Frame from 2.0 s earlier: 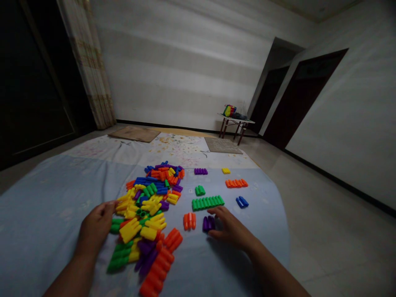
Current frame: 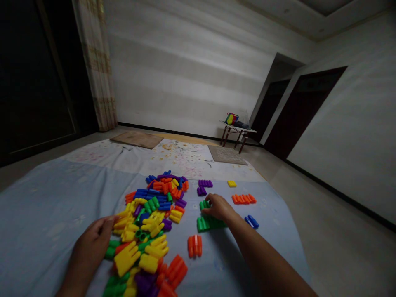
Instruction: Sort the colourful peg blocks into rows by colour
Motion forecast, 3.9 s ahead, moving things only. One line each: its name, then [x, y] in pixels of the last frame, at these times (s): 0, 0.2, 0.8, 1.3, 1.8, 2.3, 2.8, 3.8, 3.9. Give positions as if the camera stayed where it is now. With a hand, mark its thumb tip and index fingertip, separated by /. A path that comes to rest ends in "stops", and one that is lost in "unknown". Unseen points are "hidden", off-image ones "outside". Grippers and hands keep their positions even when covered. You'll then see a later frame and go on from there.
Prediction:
long green peg block: [213, 223] [213, 223] [211, 222] [213, 221] [214, 221] [212, 214] stops
short orange peg block: [195, 246] [195, 246] [195, 246] [195, 246] [195, 246] [195, 246] [195, 246] [205, 240] [206, 241]
left hand: [113, 218]/[117, 219] [113, 218]/[117, 219] [112, 218]/[116, 219] [153, 210]/[155, 204] [198, 218]/[196, 223] [199, 207]/[197, 215] unknown
right hand: [204, 212]/[206, 201] [203, 207]/[205, 198] [204, 239]/[197, 217] [231, 229]/[228, 209] [227, 227]/[224, 211] [225, 220]/[223, 207] [226, 216]/[226, 202] [201, 253]/[203, 228] [204, 254]/[206, 229]

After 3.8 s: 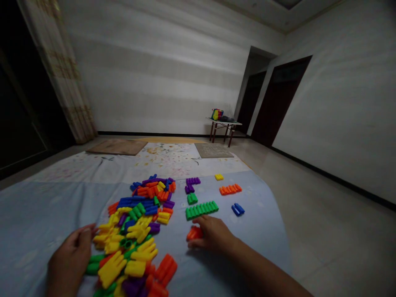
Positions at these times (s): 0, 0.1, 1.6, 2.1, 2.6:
short orange peg block: [194, 236] [194, 237] [227, 189] stops
right hand: [189, 249]/[192, 225] [193, 249]/[194, 225] [227, 194]/[224, 184] [226, 193]/[222, 183] [225, 190]/[222, 184]

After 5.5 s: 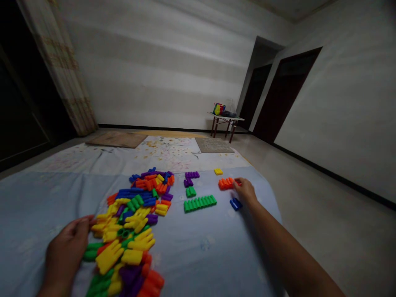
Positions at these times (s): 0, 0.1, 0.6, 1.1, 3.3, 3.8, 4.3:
small yellow peg block: [161, 210] [161, 210] [161, 210] [167, 213] [212, 173] hidden hidden
right hand: [235, 183]/[234, 181] [230, 182]/[229, 179] [173, 211]/[169, 205] [169, 218]/[169, 213] [206, 184]/[207, 182] unknown

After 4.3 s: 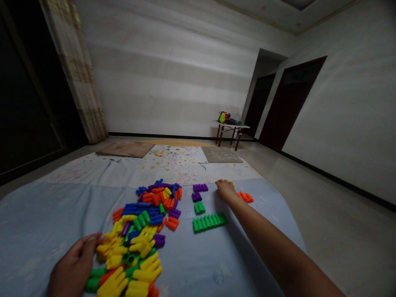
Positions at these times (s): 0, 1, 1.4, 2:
yellow peg block: [150, 266] [150, 266] [145, 245] [185, 251]
right hand: [219, 190]/[214, 186] [162, 241]/[156, 239] [135, 263]/[143, 238] [186, 271]/[177, 245]

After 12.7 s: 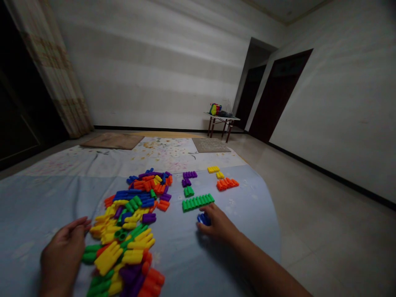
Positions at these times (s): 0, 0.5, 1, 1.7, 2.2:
short blue peg block: [204, 219] [199, 233] [197, 237] [194, 234] [192, 222]
right hand: [200, 226]/[198, 212] [201, 244]/[197, 225] [203, 223]/[203, 220] [199, 241]/[197, 227] [196, 226]/[193, 217]

